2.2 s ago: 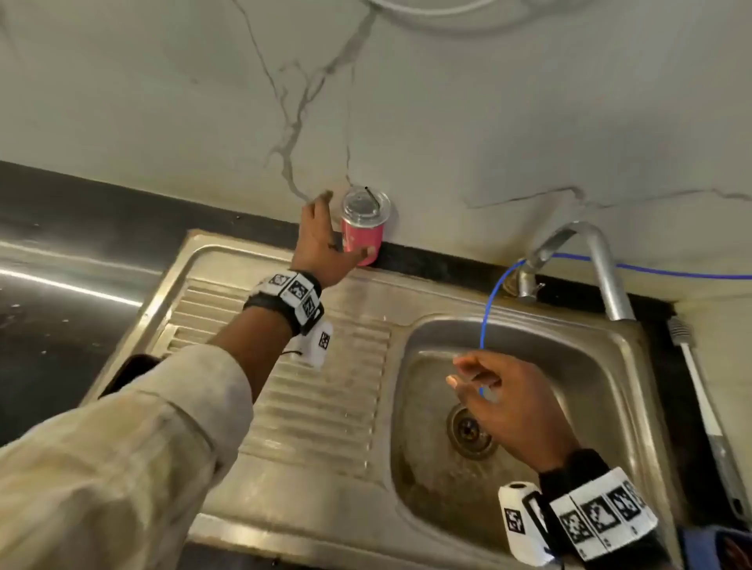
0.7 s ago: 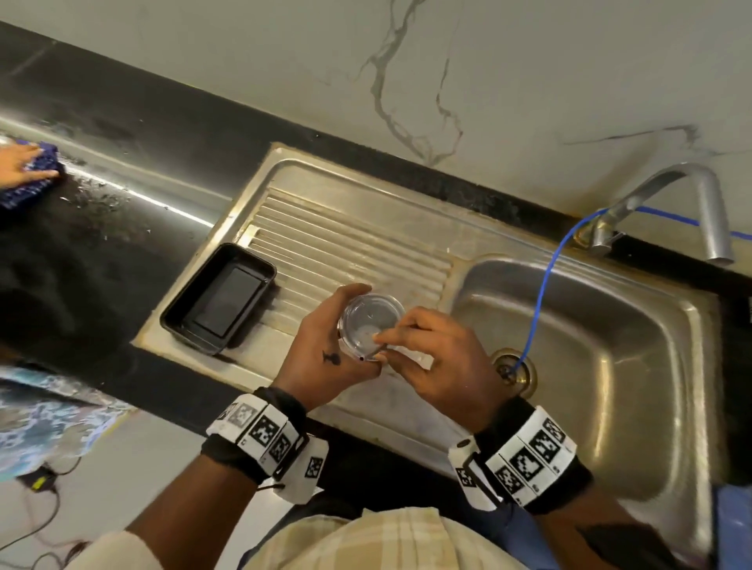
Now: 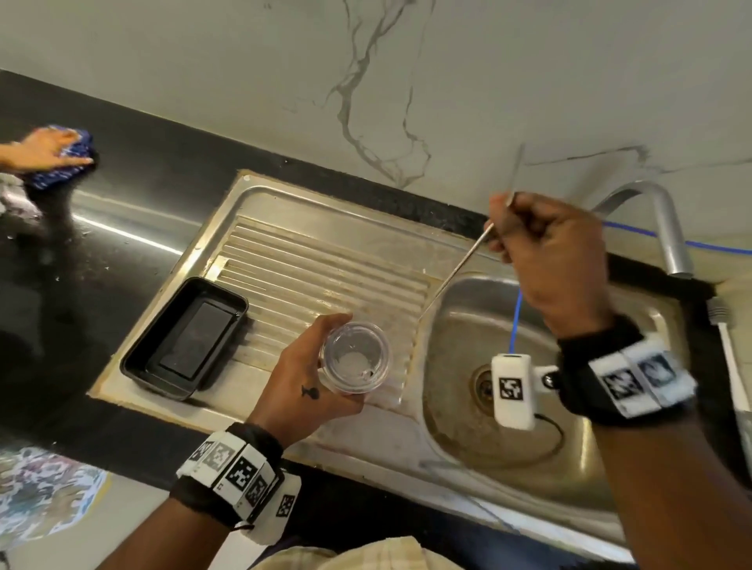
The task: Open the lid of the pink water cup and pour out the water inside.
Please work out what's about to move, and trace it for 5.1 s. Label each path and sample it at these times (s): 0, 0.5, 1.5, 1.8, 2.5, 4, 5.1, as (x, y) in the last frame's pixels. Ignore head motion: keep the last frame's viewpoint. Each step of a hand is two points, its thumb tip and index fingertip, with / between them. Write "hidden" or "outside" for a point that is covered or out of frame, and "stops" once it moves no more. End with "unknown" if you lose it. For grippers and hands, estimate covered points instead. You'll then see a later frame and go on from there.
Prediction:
pink bear-print cup: (355, 361) (354, 361) (344, 356) (347, 356) (361, 364) (462, 378) (628, 451)
clear plastic lid: (355, 356) (354, 355) (348, 348) (350, 347) (403, 269) (363, 299) (363, 299)
bent metal straw: (470, 253) (398, 342) (403, 333) stops
left hand: (365, 399)/(350, 324) (365, 398)/(351, 324) (366, 371)/(368, 333) (366, 376)/(364, 338) (365, 399)/(365, 332) (498, 433)/(473, 349) (436, 469)/(453, 405)
right hand: (498, 206)/(490, 206) (399, 318)/(406, 314) (316, 367)/(340, 326) (325, 381)/(332, 330) (377, 278)/(391, 241) (439, 426)/(469, 358) (606, 456)/(641, 428)

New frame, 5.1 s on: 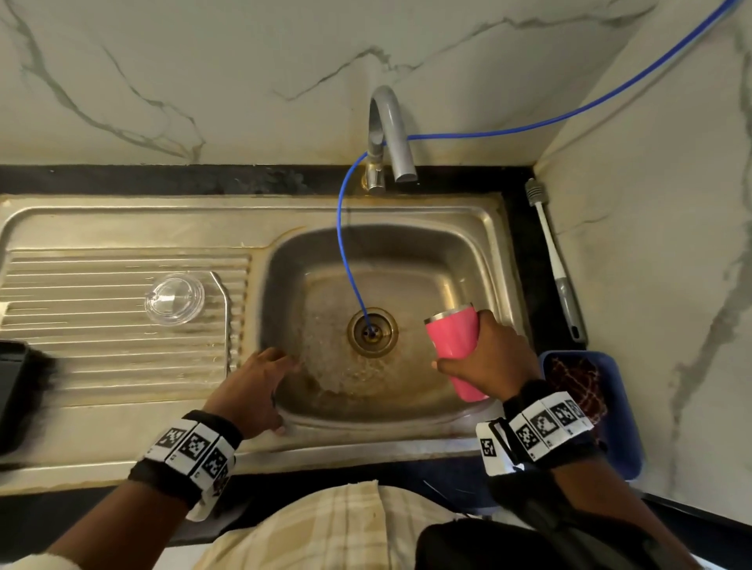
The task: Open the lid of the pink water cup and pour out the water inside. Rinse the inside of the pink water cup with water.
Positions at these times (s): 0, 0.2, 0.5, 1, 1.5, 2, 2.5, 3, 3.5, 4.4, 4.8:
pink bear-print cup: (459, 351) (457, 349) (452, 346) (452, 351) (457, 343) (445, 309) (445, 291) (427, 276) (408, 243) (384, 231) (404, 236)
left hand: (283, 435)/(297, 368) (284, 432)/(299, 368) (284, 434)/(298, 372) (284, 431)/(297, 372) (284, 425)/(300, 370) (336, 296)/(330, 274) (373, 172)/(381, 174) (362, 173)/(369, 175) (391, 215)/(387, 208) (357, 230)/(384, 261) (378, 237)/(388, 252)
right hand: (432, 366)/(468, 327) (430, 364)/(466, 324) (426, 358)/(463, 323) (425, 363)/(462, 327) (427, 348)/(467, 320) (417, 321)/(453, 283) (416, 307)/(455, 267) (398, 290)/(436, 249) (421, 215)/(396, 232) (355, 217)/(391, 196) (440, 191)/(437, 208)

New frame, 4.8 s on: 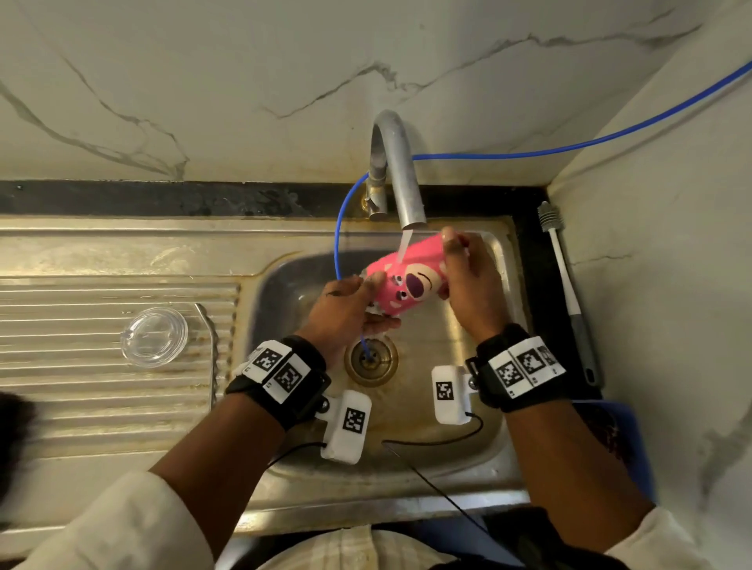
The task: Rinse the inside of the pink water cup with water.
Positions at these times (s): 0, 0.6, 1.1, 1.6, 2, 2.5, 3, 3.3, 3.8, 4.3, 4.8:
pink bear-print cup: (408, 275) (395, 278) (383, 275) (424, 265) (422, 274) (388, 284) (402, 278) (424, 280) (388, 285) (383, 285) (380, 298)
left hand: (380, 275)/(390, 290) (362, 258)/(367, 263) (347, 269)/(384, 292) (383, 268)/(385, 276) (388, 276)/(382, 276) (379, 266)/(368, 263) (414, 307)/(392, 243) (406, 326)/(368, 255) (384, 315)/(357, 271) (409, 307)/(369, 258) (406, 312)/(369, 270)
right hand: (451, 230)/(445, 243) (387, 302)/(421, 239) (357, 288)/(407, 220) (448, 237)/(467, 232) (459, 247)/(443, 258) (376, 323)/(418, 269) (380, 299)/(414, 248) (387, 313)/(426, 256) (365, 308)/(396, 251) (363, 302)/(398, 265) (356, 316)/(391, 275)

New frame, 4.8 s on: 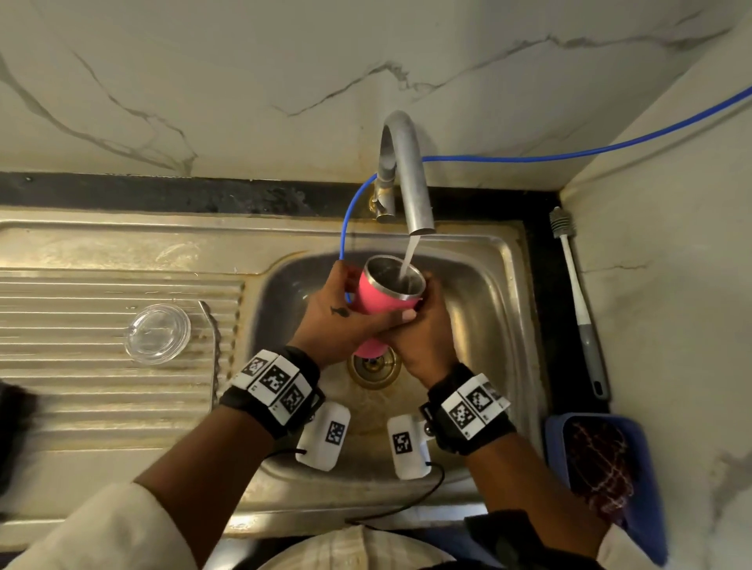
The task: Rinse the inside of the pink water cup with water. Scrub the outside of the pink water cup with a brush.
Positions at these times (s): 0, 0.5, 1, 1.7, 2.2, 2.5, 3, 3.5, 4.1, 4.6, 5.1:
pink bear-print cup: (385, 302) (398, 298) (390, 294) (403, 302) (397, 333) (406, 332) (416, 313) (400, 317) (367, 326) (345, 338) (334, 337)
white and grey bottle brush: (579, 302) (579, 302) (579, 302) (579, 302) (579, 302) (579, 302) (582, 297) (560, 291) (524, 343) (444, 394) (398, 367)
left hand: (411, 319)/(375, 273) (414, 307)/(388, 276) (374, 183)/(385, 200) (383, 201)/(390, 216) (413, 345)/(391, 298) (418, 304)/(405, 315) (429, 310)/(408, 289) (421, 344)/(405, 292) (392, 332)/(366, 287) (355, 335)/(352, 312) (352, 366)/(335, 296)
right hand: (360, 320)/(396, 279) (375, 317)/(402, 276) (371, 321)/(394, 266) (382, 330)/(406, 284) (420, 283)/(390, 301) (440, 287)/(405, 319) (564, 280)/(584, 286) (552, 274)/(565, 283) (529, 317)/(511, 313) (457, 415)/(450, 369) (419, 389)/(407, 336)

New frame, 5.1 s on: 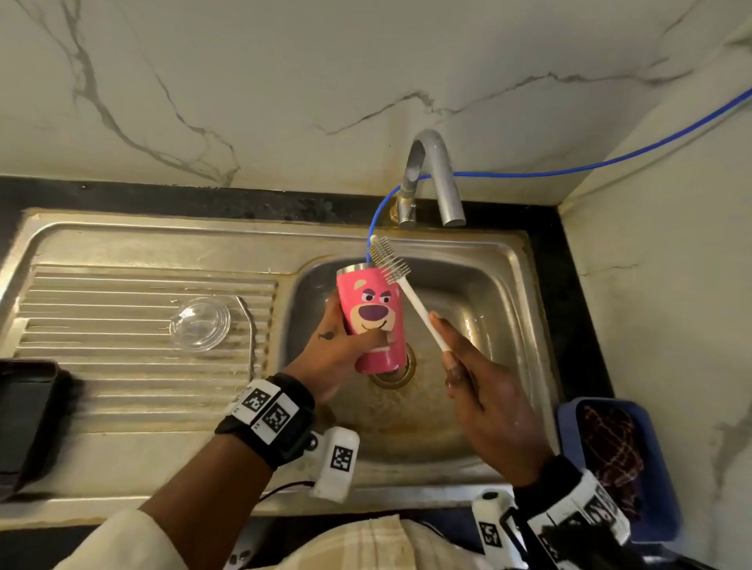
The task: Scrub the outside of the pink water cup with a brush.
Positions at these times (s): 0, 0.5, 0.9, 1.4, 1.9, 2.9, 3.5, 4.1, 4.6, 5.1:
pink bear-print cup: (372, 319) (365, 311) (347, 312) (353, 315) (345, 312) (339, 307) (346, 315) (348, 313) (344, 306) (343, 308)
white and grey bottle brush: (437, 335) (415, 334) (400, 343) (401, 341) (403, 349) (410, 356) (416, 350) (415, 349) (413, 351) (408, 349)
left hand: (393, 340)/(370, 285) (390, 334)/(366, 285) (378, 340)/(338, 278) (388, 341)/(341, 280) (380, 337)/(328, 277) (375, 337)/(329, 276) (379, 344)/(341, 283) (381, 337)/(339, 277) (372, 329)/(321, 268) (369, 331)/(331, 277)
right hand: (453, 358)/(442, 311) (431, 361)/(424, 314) (419, 373)/(408, 322) (417, 373)/(409, 322) (420, 389)/(409, 338) (429, 395)/(421, 345) (433, 385)/(426, 334) (430, 391)/(421, 340) (430, 391)/(420, 337) (426, 391)/(416, 335)

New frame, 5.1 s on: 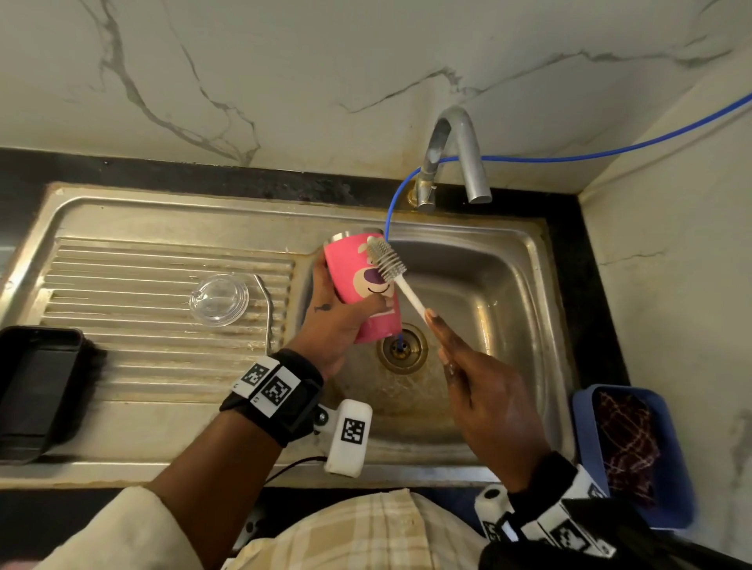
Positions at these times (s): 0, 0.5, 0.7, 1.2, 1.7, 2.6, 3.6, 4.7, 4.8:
pink bear-print cup: (363, 286) (361, 280) (377, 290) (377, 293) (375, 294) (381, 297) (369, 286) (384, 297) (375, 288)
white and grey bottle brush: (430, 324) (435, 334) (434, 319) (437, 317) (435, 313) (434, 306) (427, 322) (439, 309) (438, 315)
left hand: (389, 308)/(351, 256) (385, 301)/(352, 249) (393, 311)/(364, 256) (407, 321)/(363, 254) (405, 322)/(364, 258) (407, 323)/(375, 266) (394, 309)/(348, 249) (401, 321)/(366, 260) (392, 310)/(356, 253)
right hand: (445, 369)/(438, 312) (450, 374)/(444, 319) (451, 360)/(445, 302) (452, 361)/(450, 305) (449, 359)/(447, 302) (451, 355)/(450, 296) (444, 370)/(435, 314) (453, 354)/(453, 299) (452, 358)/(447, 306)

